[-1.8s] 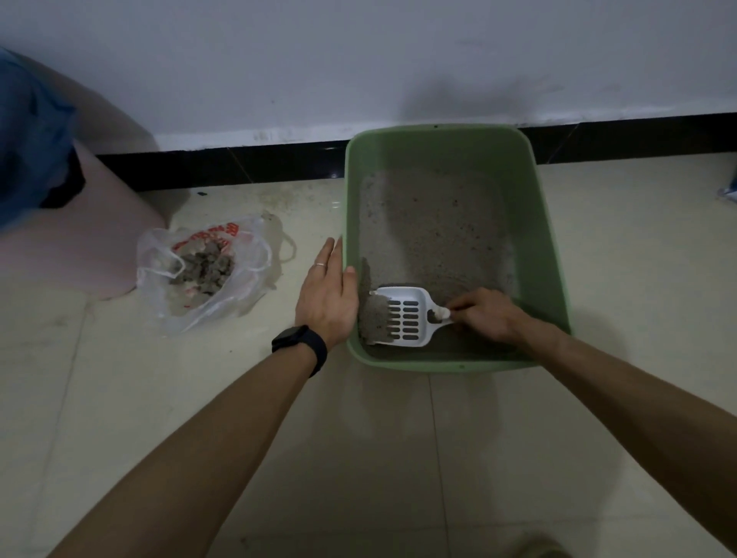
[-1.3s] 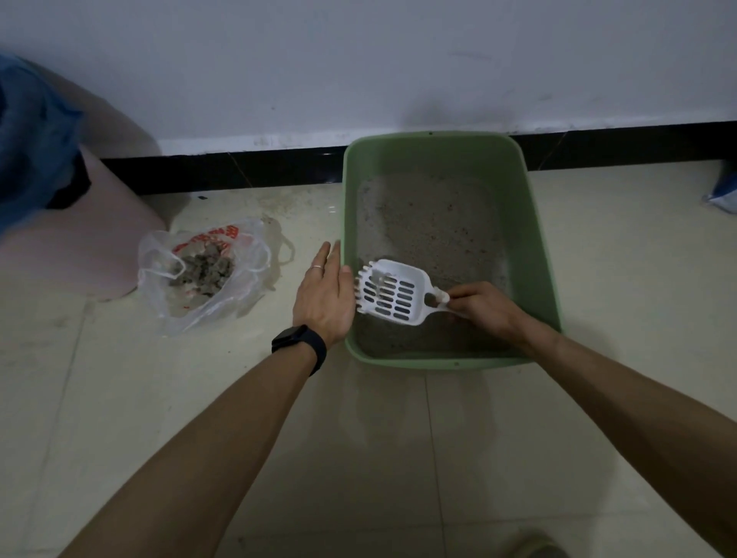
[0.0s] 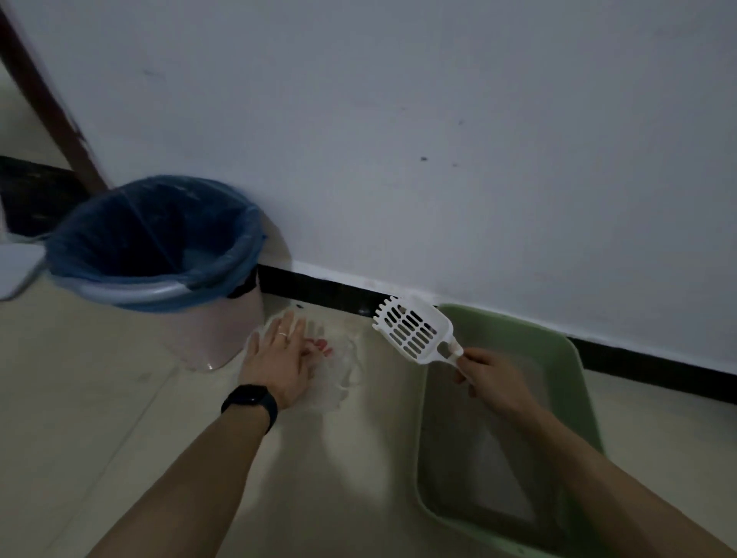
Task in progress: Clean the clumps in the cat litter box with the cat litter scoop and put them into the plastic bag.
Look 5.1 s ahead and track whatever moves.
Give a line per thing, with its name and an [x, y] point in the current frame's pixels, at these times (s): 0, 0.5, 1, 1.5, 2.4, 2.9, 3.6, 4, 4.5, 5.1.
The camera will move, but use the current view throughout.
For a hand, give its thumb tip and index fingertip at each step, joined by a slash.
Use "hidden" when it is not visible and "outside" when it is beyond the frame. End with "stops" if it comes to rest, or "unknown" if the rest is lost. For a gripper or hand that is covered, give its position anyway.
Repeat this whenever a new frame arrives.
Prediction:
white slotted cat litter scoop: [426, 337] [326, 361] [343, 333] [440, 336] [544, 449] [520, 389] [533, 405] [527, 406] [519, 378] [340, 333]
left hand: [303, 349]/[301, 314] [270, 388]/[262, 350] [289, 386]/[276, 342] [354, 360]/[352, 325] [440, 424]/[433, 368] [440, 430]/[438, 368] [443, 435]/[441, 368] [434, 425]/[437, 367] [424, 397]/[414, 345] [272, 380]/[262, 351]
right hand: [459, 356]/[450, 370] [360, 368]/[350, 355] [383, 359]/[370, 338] [460, 352]/[450, 357] [557, 482]/[556, 477] [523, 415]/[528, 414] [538, 435]/[539, 427] [536, 443]/[538, 432] [526, 415]/[528, 402] [365, 347]/[360, 330]

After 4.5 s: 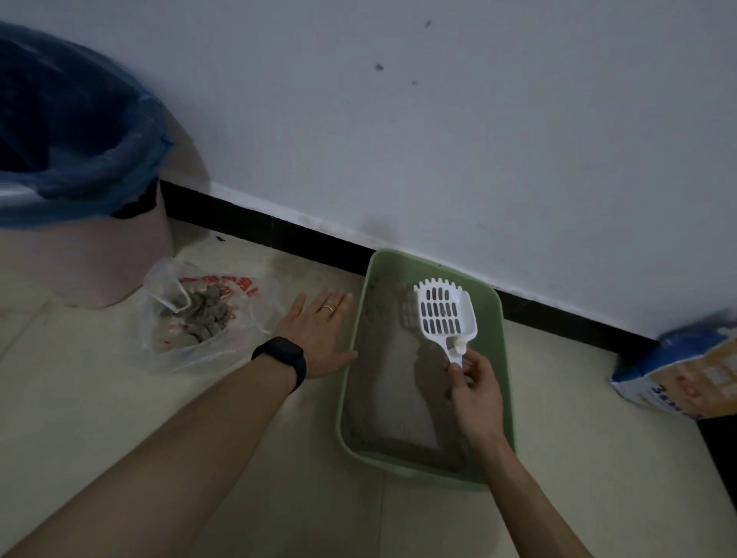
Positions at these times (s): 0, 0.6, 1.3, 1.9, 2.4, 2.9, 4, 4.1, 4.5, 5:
white slotted cat litter scoop: [449, 327] [265, 272] [351, 273] [433, 435] [392, 432] [392, 396] [389, 329] [390, 325] [391, 314] [392, 314]
left hand: [355, 344]/[349, 290] [181, 322]/[169, 288] [237, 299]/[234, 257] [359, 352]/[356, 315] [357, 354]/[357, 317] [356, 353]/[356, 317] [355, 353]/[358, 308] stops
right hand: [451, 361]/[455, 350] [293, 289]/[290, 270] [379, 290]/[376, 275] [462, 441]/[455, 439] [420, 440]/[415, 448] [407, 411]/[403, 425] [391, 343]/[381, 356] [392, 338]/[382, 351] [390, 317]/[376, 329] [387, 324]/[379, 326]

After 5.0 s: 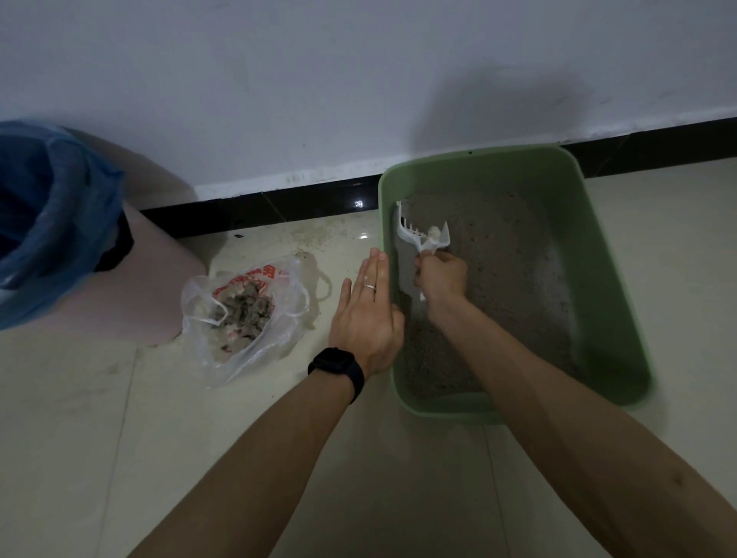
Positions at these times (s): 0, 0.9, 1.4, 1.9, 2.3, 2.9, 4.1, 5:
white slotted cat litter scoop: [426, 239] [427, 234] [456, 247] [479, 267] [430, 230] [244, 295] [465, 288] [463, 243]
left hand: [390, 306]/[379, 255] [391, 304]/[379, 253] [393, 302]/[375, 250] [395, 301]/[377, 251] [319, 277]/[304, 234] [226, 336]/[203, 304] [401, 309]/[380, 253] [400, 309]/[381, 251]
right hand: [425, 253]/[415, 259] [429, 262]/[420, 267] [466, 281]/[458, 297] [494, 298]/[483, 317] [458, 266]/[453, 291] [276, 300]/[275, 291] [487, 307]/[485, 318] [481, 262]/[473, 274]

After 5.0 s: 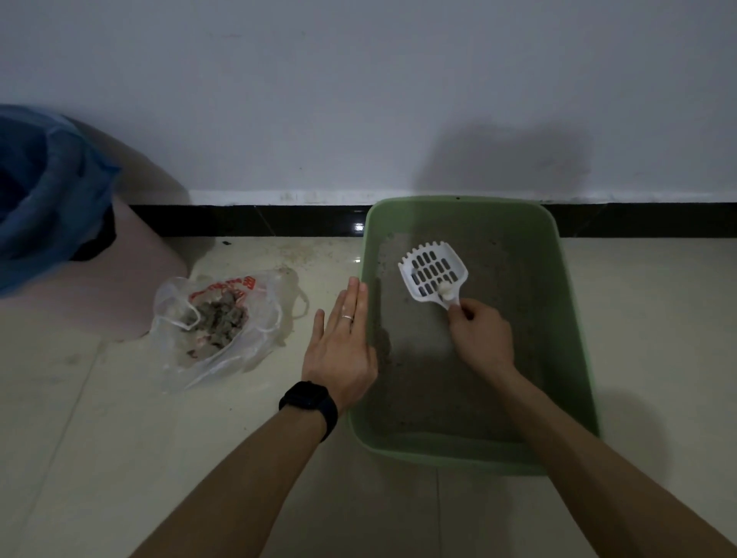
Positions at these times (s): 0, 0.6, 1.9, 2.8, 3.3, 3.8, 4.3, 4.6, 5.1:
white slotted cat litter scoop: [439, 283] [406, 265] [405, 270] [419, 258] [413, 280] [417, 268] [448, 386] [417, 328] [417, 275]
right hand: [453, 305]/[444, 315] [408, 283]/[403, 294] [403, 293]/[392, 289] [438, 284]/[440, 275] [428, 292]/[432, 284] [450, 282]/[446, 279] [481, 388]/[496, 415] [433, 345]/[430, 365] [417, 303]/[406, 305]

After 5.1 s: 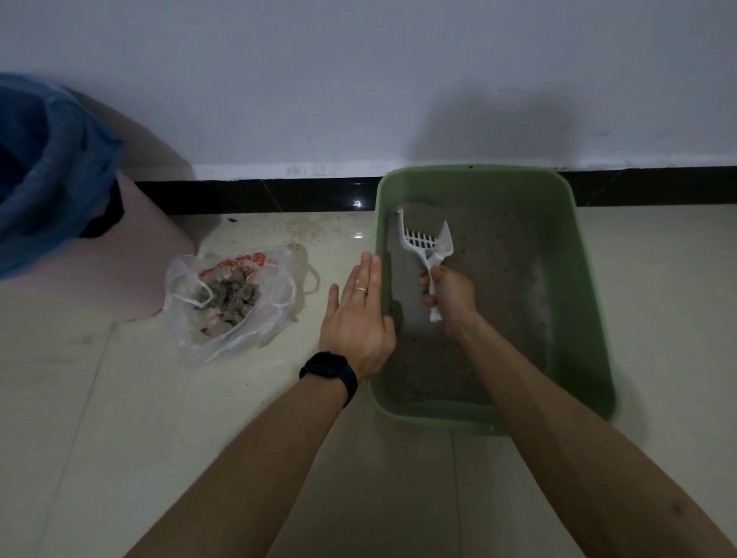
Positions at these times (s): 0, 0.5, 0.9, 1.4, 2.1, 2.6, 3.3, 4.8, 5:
white slotted cat litter scoop: [430, 246] [466, 268] [496, 262] [282, 232] [255, 262] [551, 330] [514, 267] [508, 287] [498, 319]
left hand: [382, 312]/[370, 254] [386, 310]/[373, 253] [384, 313]/[371, 252] [204, 309]/[193, 268] [223, 298]/[200, 254] [394, 289]/[377, 239] [394, 297]/[363, 251] [382, 310]/[369, 254] [378, 312]/[371, 257]
right hand: [431, 275]/[420, 277] [474, 296]/[458, 315] [506, 290]/[484, 300] [308, 243]/[301, 262] [290, 279]/[290, 272] [554, 346]/[533, 360] [517, 294]/[500, 296] [520, 319]/[502, 335] [510, 341]/[500, 360]

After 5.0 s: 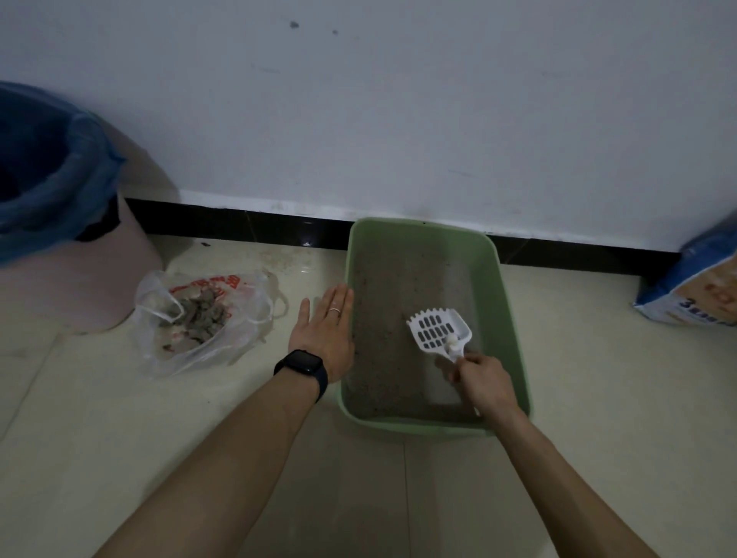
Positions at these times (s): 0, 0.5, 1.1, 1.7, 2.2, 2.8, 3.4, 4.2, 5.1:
white slotted cat litter scoop: [446, 341] [411, 330] [439, 322] [341, 250] [218, 301] [207, 297] [424, 297] [428, 342] [431, 330]
left hand: [349, 332]/[346, 284] [349, 332]/[344, 285] [351, 332]/[348, 285] [202, 297]/[190, 253] [164, 332]/[153, 302] [174, 335]/[153, 294] [278, 300]/[273, 258] [357, 341]/[349, 290] [358, 341]/[349, 289]
right hand: [455, 358]/[447, 375] [421, 353]/[409, 364] [449, 351]/[436, 364] [367, 280]/[355, 299] [242, 310]/[244, 312] [242, 308]/[234, 291] [443, 309]/[436, 309] [443, 356]/[437, 374] [449, 348]/[446, 337]

